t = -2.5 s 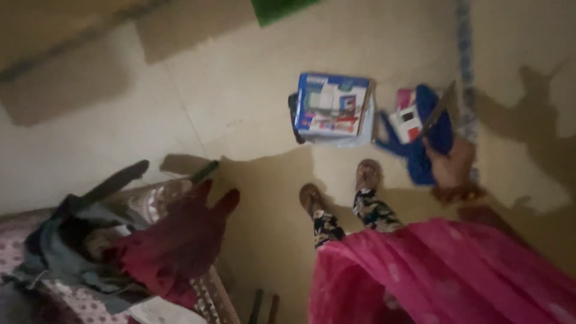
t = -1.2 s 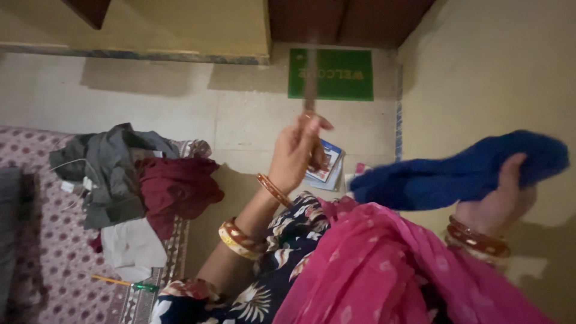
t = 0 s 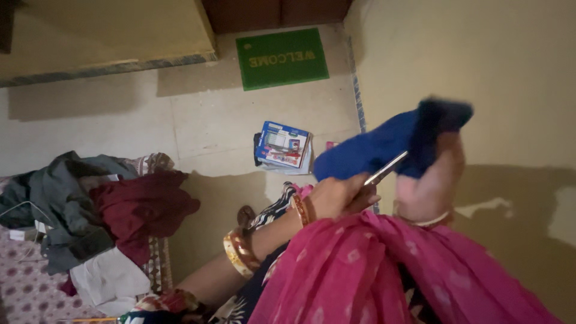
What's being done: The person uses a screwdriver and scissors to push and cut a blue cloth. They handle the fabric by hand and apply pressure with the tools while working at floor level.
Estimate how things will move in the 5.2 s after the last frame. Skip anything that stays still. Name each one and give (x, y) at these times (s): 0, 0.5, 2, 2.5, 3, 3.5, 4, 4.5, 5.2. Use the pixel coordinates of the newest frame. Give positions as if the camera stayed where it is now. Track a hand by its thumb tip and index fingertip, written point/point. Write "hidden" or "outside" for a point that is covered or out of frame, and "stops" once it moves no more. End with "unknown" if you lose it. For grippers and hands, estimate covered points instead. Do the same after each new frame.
metal scissors with gold handles: (373, 180) (384, 150) (347, 123) (354, 117) (337, 152) (337, 141) (330, 140) (357, 156) (368, 163)
blue cloth: (400, 144) (369, 141) (357, 176) (355, 178) (368, 182) (364, 182) (424, 166) (368, 160) (381, 163)
left hand: (377, 197)/(368, 188) (372, 190)/(360, 184) (348, 149)/(352, 129) (350, 152)/(356, 133) (315, 147)/(319, 152) (341, 150)/(349, 148) (338, 147)/(330, 146) (350, 175)/(352, 161) (365, 179)/(358, 174)
right hand: (439, 130)/(427, 113) (384, 152)/(390, 133) (359, 161)/(358, 159) (361, 162)/(361, 162) (379, 166)/(381, 164) (373, 168)/(374, 165) (478, 148)/(481, 141) (370, 159)/(385, 138) (392, 159)/(395, 157)

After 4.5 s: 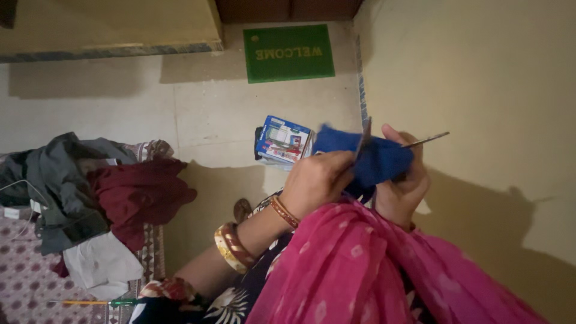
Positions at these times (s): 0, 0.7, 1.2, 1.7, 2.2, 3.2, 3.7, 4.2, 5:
metal scissors with gold handles: (360, 155) (370, 163) (346, 161) (336, 122) (355, 147) (305, 114) (352, 143) (338, 132) (339, 127)
blue cloth: (371, 159) (383, 163) (463, 153) (421, 163) (360, 187) (388, 160) (355, 178) (381, 161) (382, 176)
left hand: (352, 174)/(355, 160) (367, 178)/(360, 173) (340, 178)/(341, 165) (326, 122)/(337, 105) (337, 157)/(353, 140) (311, 122)/(308, 121) (354, 153)/(356, 140) (341, 141)/(345, 128) (340, 137)/(346, 122)
right hand: (373, 159)/(389, 138) (394, 161)/(397, 159) (558, 157)/(552, 133) (426, 147)/(412, 151) (365, 163)/(369, 167) (420, 177)/(422, 158) (374, 159)/(374, 146) (357, 167)/(361, 149) (368, 199)/(356, 142)

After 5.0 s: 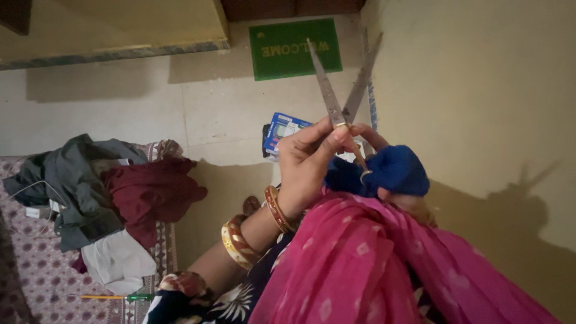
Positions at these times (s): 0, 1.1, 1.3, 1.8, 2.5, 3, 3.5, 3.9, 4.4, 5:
metal scissors with gold handles: (341, 122) (346, 130) (350, 132) (370, 159) (364, 142) (369, 147) (376, 144) (353, 132) (344, 129) (278, 98)
blue cloth: (387, 171) (360, 174) (364, 175) (389, 159) (376, 166) (382, 152) (374, 160) (376, 155) (373, 161) (415, 171)
left hand: (342, 133)/(349, 117) (348, 141)/(346, 125) (353, 145)/(353, 128) (365, 166)/(365, 154) (370, 154)/(370, 136) (371, 157)/(375, 136) (368, 160)/(378, 136) (357, 140)/(364, 127) (350, 138)/(356, 126) (282, 104)/(283, 81)
right hand: (373, 195)/(361, 138) (347, 168)/(364, 137) (362, 163)/(380, 142) (386, 148)/(384, 149) (381, 156)/(379, 140) (377, 144)/(371, 137) (358, 153)/(364, 144) (370, 139)/(366, 138) (373, 159)/(381, 151) (465, 141)/(423, 127)

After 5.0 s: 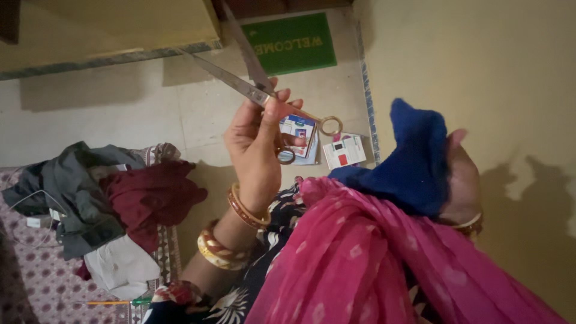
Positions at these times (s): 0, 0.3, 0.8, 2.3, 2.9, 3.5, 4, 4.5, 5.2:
metal scissors with gold handles: (268, 97) (278, 103) (293, 107) (287, 112) (328, 132) (358, 139) (329, 130) (346, 138) (352, 145)
blue cloth: (409, 167) (397, 162) (358, 156) (343, 155) (364, 148) (364, 149) (364, 149) (362, 156) (366, 160)
left hand: (271, 104)/(273, 81) (280, 109)/(284, 89) (297, 111)/(301, 98) (296, 115)/(298, 105) (339, 131)/(344, 122) (365, 144)/(373, 127) (343, 129)/(351, 118) (357, 141)/(364, 136) (358, 146)/(367, 139)
right hand: (458, 134)/(417, 122) (423, 151)/(412, 142) (363, 157)/(357, 151) (333, 167)/(334, 154) (364, 146)/(360, 139) (348, 153)/(352, 148) (372, 138)/(364, 141) (353, 149)/(358, 149) (355, 148)/(361, 142)

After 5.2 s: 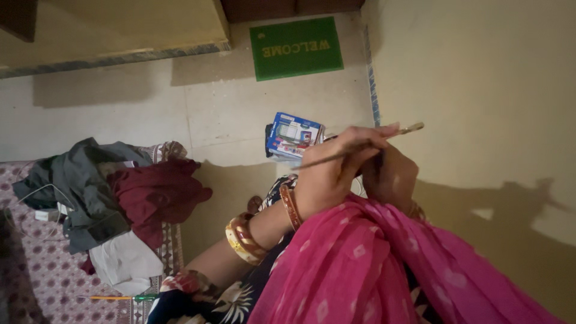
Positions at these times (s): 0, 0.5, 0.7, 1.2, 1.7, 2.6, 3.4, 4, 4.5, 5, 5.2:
metal scissors with gold handles: (364, 146) (352, 132) (308, 110) (363, 147) (381, 163) (333, 133) (348, 141) (354, 154) (340, 128) (333, 134) (340, 137)
blue cloth: (374, 162) (370, 153) (358, 149) (382, 118) (385, 159) (422, 142) (363, 152) (378, 151) (380, 152) (396, 146) (412, 142)
left hand: (371, 147)/(380, 140) (360, 132)/(372, 125) (323, 112)/(332, 101) (356, 159)/(358, 149) (380, 182)/(370, 175) (318, 147)/(331, 109) (344, 175)/(342, 121) (361, 170)/(348, 160) (345, 149)/(344, 129) (348, 150)/(341, 140) (352, 156)/(343, 146)
right hand: (364, 150)/(370, 144) (360, 153)/(356, 161) (387, 141)/(368, 136) (398, 164)/(405, 160) (400, 152)/(421, 150) (468, 141)/(460, 129) (382, 152)/(389, 143) (397, 141)/(409, 131) (411, 137)/(409, 135) (441, 141)/(440, 139) (451, 148)/(459, 151)

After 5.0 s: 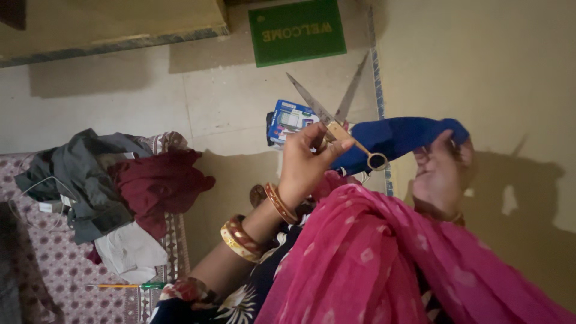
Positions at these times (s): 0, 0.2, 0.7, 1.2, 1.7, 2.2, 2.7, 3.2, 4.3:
metal scissors with gold handles: (334, 126) (341, 130) (360, 142) (374, 156) (366, 156) (368, 150) (377, 160) (362, 151) (369, 148)
blue cloth: (400, 137) (417, 133) (370, 136) (389, 138) (441, 122) (385, 140) (395, 141) (426, 126) (398, 140)
left hand: (350, 143)/(343, 132) (354, 149)/(345, 138) (365, 165)/(363, 145) (379, 174)/(372, 158) (375, 173)/(367, 162) (366, 169)/(365, 148) (382, 177)/(376, 160) (370, 169)/(363, 164) (375, 166)/(371, 155)
right hand: (447, 131)/(447, 128) (459, 139)/(467, 142) (377, 148)/(403, 129) (411, 138)/(410, 133) (480, 120)/(484, 104) (375, 152)/(397, 130) (415, 131)/(412, 137) (475, 120)/(473, 114) (418, 144)/(417, 135)

